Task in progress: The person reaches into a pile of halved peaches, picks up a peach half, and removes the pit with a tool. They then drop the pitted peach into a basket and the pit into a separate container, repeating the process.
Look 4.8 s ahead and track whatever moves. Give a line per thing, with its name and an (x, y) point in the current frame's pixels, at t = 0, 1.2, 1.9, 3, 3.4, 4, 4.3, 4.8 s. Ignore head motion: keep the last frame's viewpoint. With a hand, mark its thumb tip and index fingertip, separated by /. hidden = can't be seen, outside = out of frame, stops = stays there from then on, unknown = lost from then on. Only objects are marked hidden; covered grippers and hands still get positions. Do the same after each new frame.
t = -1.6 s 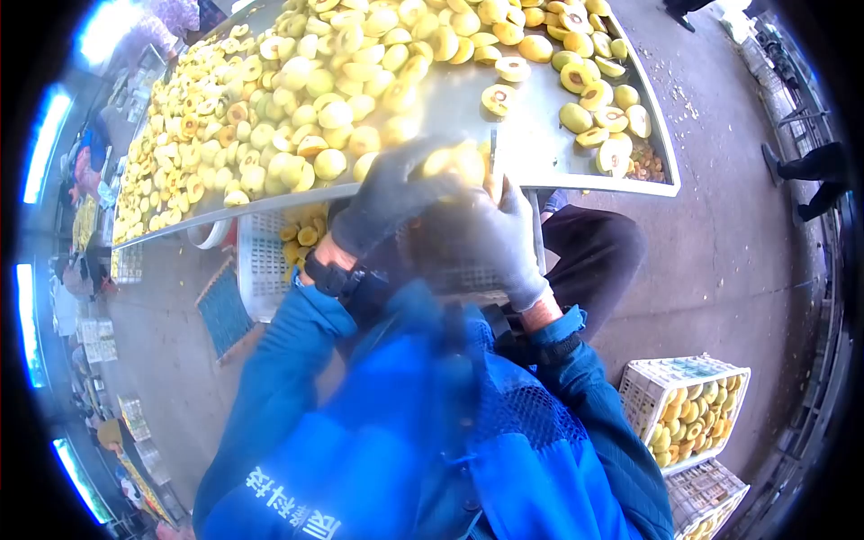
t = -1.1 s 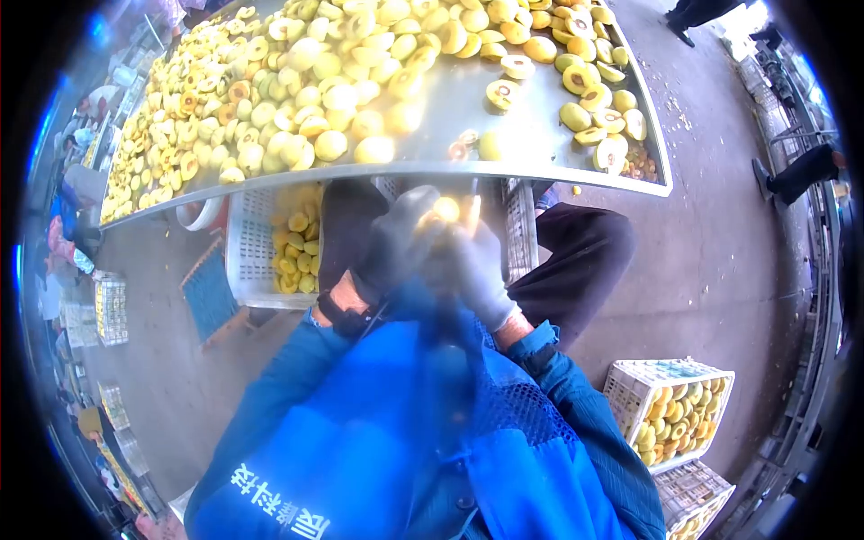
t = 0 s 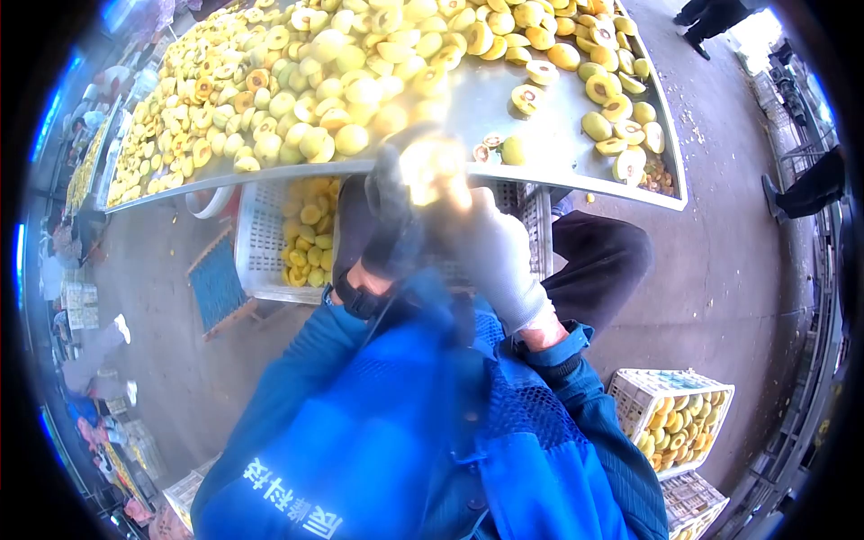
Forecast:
wooden-handled pitting knife: (458, 190) (479, 210) (482, 239) (489, 166) (475, 184) (480, 203) (473, 206) (469, 216)
yellow peach half: (431, 167) (471, 177) hidden hidden hidden hidden hidden hidden
yellow peach half: (396, 148) (396, 148) (396, 148) (445, 118) (451, 158) (453, 176) (455, 166) (455, 174)
left hand: (411, 154)/(436, 139) (480, 140)/(496, 164) (292, 181)/(290, 173) (444, 121)/(442, 90) (427, 159)/(421, 121) (441, 176)/(454, 140) (450, 188)/(439, 146) (461, 176)/(458, 130)
right hand: (451, 219)/(441, 183) (467, 237)/(464, 218) (484, 250)/(494, 243) (480, 202)/(481, 169) (467, 209)/(480, 202) (477, 232)/(470, 226) (459, 237)/(450, 233) (456, 253)/(454, 241)

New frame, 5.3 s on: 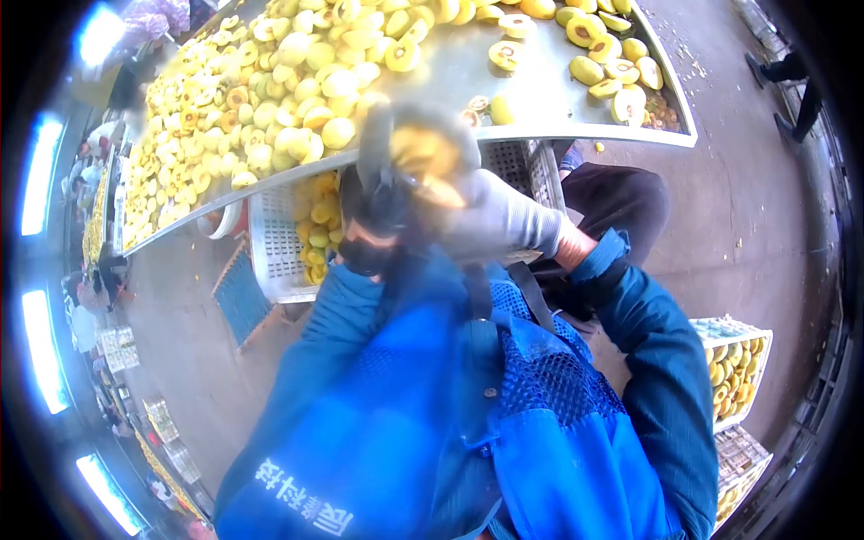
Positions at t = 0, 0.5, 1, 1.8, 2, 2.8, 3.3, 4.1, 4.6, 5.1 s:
wooden-handled pitting knife: (439, 192) (483, 205) (481, 201) (461, 148) (461, 154) (475, 200) (451, 200) (485, 219) (467, 153) (459, 154)
yellow peach half: hidden (370, 103) (380, 90) (436, 116) (437, 116) (429, 161) (420, 123) hidden hidden hidden
yellow peach half: hidden (382, 116) (382, 116) hidden hidden hidden hidden (413, 106) (434, 119) (435, 116)
left hand: (409, 135)/(388, 103) (316, 151)/(302, 137) (388, 88)/(382, 79) (418, 191)/(422, 167) (409, 192)/(414, 164) (426, 149)/(400, 104) (438, 138)/(397, 99) (435, 111)/(414, 89) (420, 182)/(411, 141) (416, 185)/(417, 150)
right hand: (435, 216)/(423, 206) (483, 215)/(495, 210) (482, 219)/(482, 197) (456, 180)/(469, 172) (452, 192)/(467, 185) (468, 241)/(451, 222) (453, 217)/(455, 202) (493, 230)/(497, 221) (460, 179)/(471, 168) (454, 188)/(470, 182)

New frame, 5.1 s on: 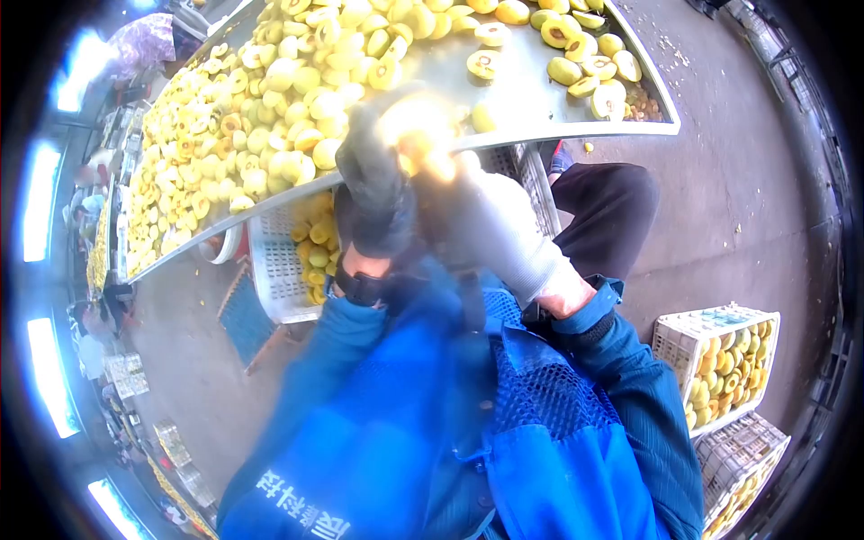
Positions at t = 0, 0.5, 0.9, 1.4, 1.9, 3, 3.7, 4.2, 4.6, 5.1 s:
wooden-handled pitting knife: (437, 163) (440, 190) (419, 206) (477, 219) (487, 218) (472, 162) (439, 217) (485, 232) (494, 217) (525, 102)
yellow peach half: (414, 130) (434, 147) (381, 128) hidden hidden hidden hidden hidden hidden hidden
greenish-yellow peach half: (486, 116) (486, 116) (486, 116) (486, 116) (494, 101) (456, 132) (432, 144) (320, 218) hidden hidden
yellow peach half: (485, 65) (485, 65) (485, 65) (485, 65) (485, 65) (485, 65) (485, 65) (485, 65) (486, 59) (482, 104)
left hand: (403, 197)/(400, 164) (432, 168)/(412, 113) (398, 150)/(342, 120) (381, 126)/(373, 106) (495, 115)/(496, 83) (432, 129)/(449, 106) (423, 164)/(416, 136) (326, 151)/(309, 130) (492, 65)/(484, 44) (496, 113)/(484, 70)
right hand: (436, 197)/(451, 190) (440, 234)/(438, 219) (422, 239)/(429, 224) (486, 233)/(484, 222) (493, 236)/(491, 228) (463, 184)/(474, 176) (449, 260)/(431, 281) (486, 248)/(488, 231) (497, 235)/(489, 212) (503, 119)/(495, 115)

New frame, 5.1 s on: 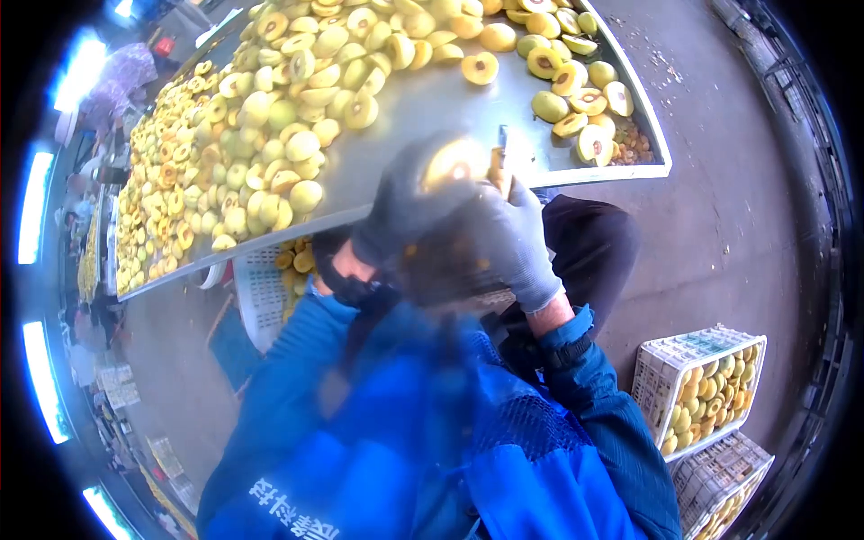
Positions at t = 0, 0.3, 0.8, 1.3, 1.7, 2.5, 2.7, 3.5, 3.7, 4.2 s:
wooden-handled pitting knife: (501, 165) (431, 217) (441, 231) (431, 306) (416, 259) (468, 258) (471, 254) (484, 237) (470, 211) (445, 235)
yellow peach half: (455, 165) (399, 190) (415, 217) (434, 252) (364, 175) hidden hidden hidden hidden hidden
yellow peach half: (479, 67) (479, 67) (479, 67) (479, 67) (479, 67) (479, 67) (492, 62) (443, 125) (429, 163) (421, 200)
left hand: (468, 182)/(456, 130) (406, 198)/(374, 167) (402, 201)/(419, 183) (416, 230)/(430, 203) (378, 229)/(380, 204) (458, 68)/(452, 42) (500, 71)/(492, 49) (440, 121)/(448, 107) (404, 141)/(451, 146) (384, 203)/(424, 164)
right hand: (475, 187)/(469, 179) (422, 242)/(424, 207) (440, 259)/(429, 232) (420, 353)/(409, 316) (406, 281)/(405, 260) (472, 277)/(472, 267) (475, 272)/(483, 266) (473, 260)/(477, 239) (456, 242)/(460, 199) (435, 279)/(434, 214)

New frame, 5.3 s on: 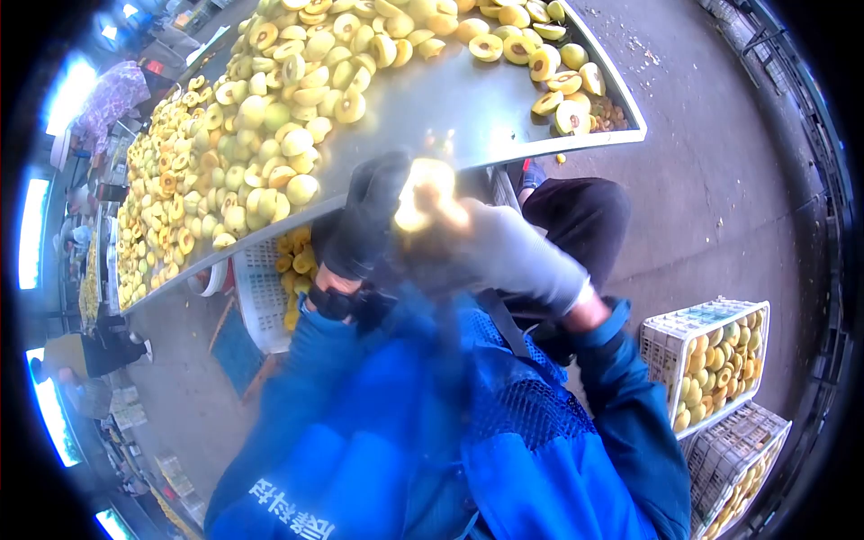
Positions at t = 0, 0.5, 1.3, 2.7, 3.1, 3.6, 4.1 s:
wooden-handled pitting knife: (450, 212) (432, 227) (395, 238) (477, 214) (484, 208) (473, 219) (481, 209)
yellow peach half: (424, 192) (420, 196) (366, 204) hidden hidden hidden hidden
large yellow peach half: (571, 117) (571, 117) (571, 117) (571, 117) (589, 81) (430, 122) (425, 129)
yellow peach half: (547, 103) (547, 103) (547, 103) (547, 103) (489, 121) (426, 147) (411, 159)
yellow peach half: (564, 84) (564, 84) (564, 84) (564, 84) (530, 68) (414, 85) (410, 89)
left hand: (416, 204)/(409, 158) (407, 184)/(417, 164) (317, 180)/(372, 171) (449, 98)/(459, 84) (591, 107)/(609, 81) (426, 146)/(445, 116) (429, 134)/(427, 106)
right hand: (450, 242)/(453, 228) (434, 259)/(424, 259) (403, 254)/(397, 237) (479, 235)/(491, 224) (486, 221)/(496, 215) (474, 241)/(485, 228) (481, 227)/(479, 200)

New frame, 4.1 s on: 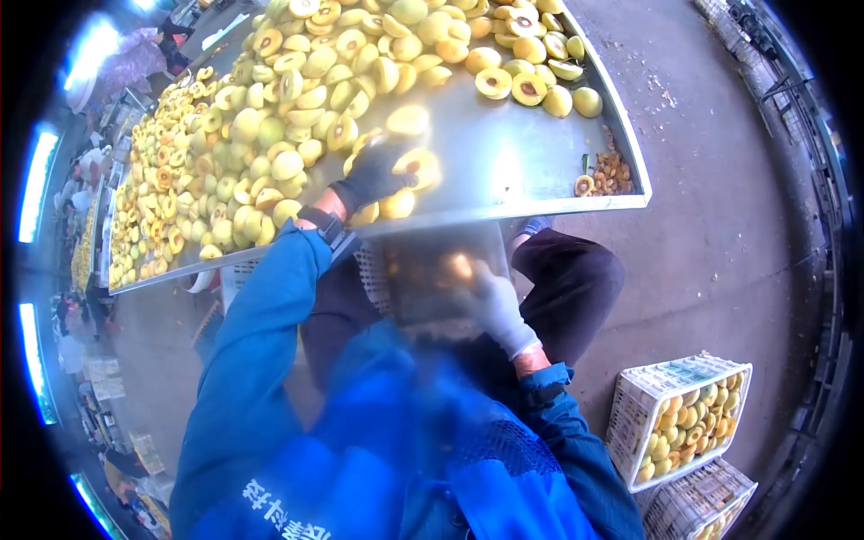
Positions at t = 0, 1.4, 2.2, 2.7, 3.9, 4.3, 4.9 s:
wooden-handled pitting knife: (462, 266) (327, 275) (359, 256) (384, 270) (366, 274) (374, 281) (388, 306)
large yellow peach half: (417, 169) (346, 221) (356, 199) (380, 221) (357, 221) (365, 214) (341, 246)
left hand: (418, 179)/(420, 147) (286, 278)/(281, 232) (322, 261)/(323, 239) (340, 254)/(365, 230) (286, 245)/(334, 217) (307, 241)/(342, 219) (295, 256)/(320, 238)
right hand: (459, 285)/(460, 256) (345, 303)/(300, 265) (356, 299)/(375, 282) (383, 319)/(387, 302) (381, 296)/(384, 287) (381, 284)/(370, 264) (377, 325)/(379, 307)

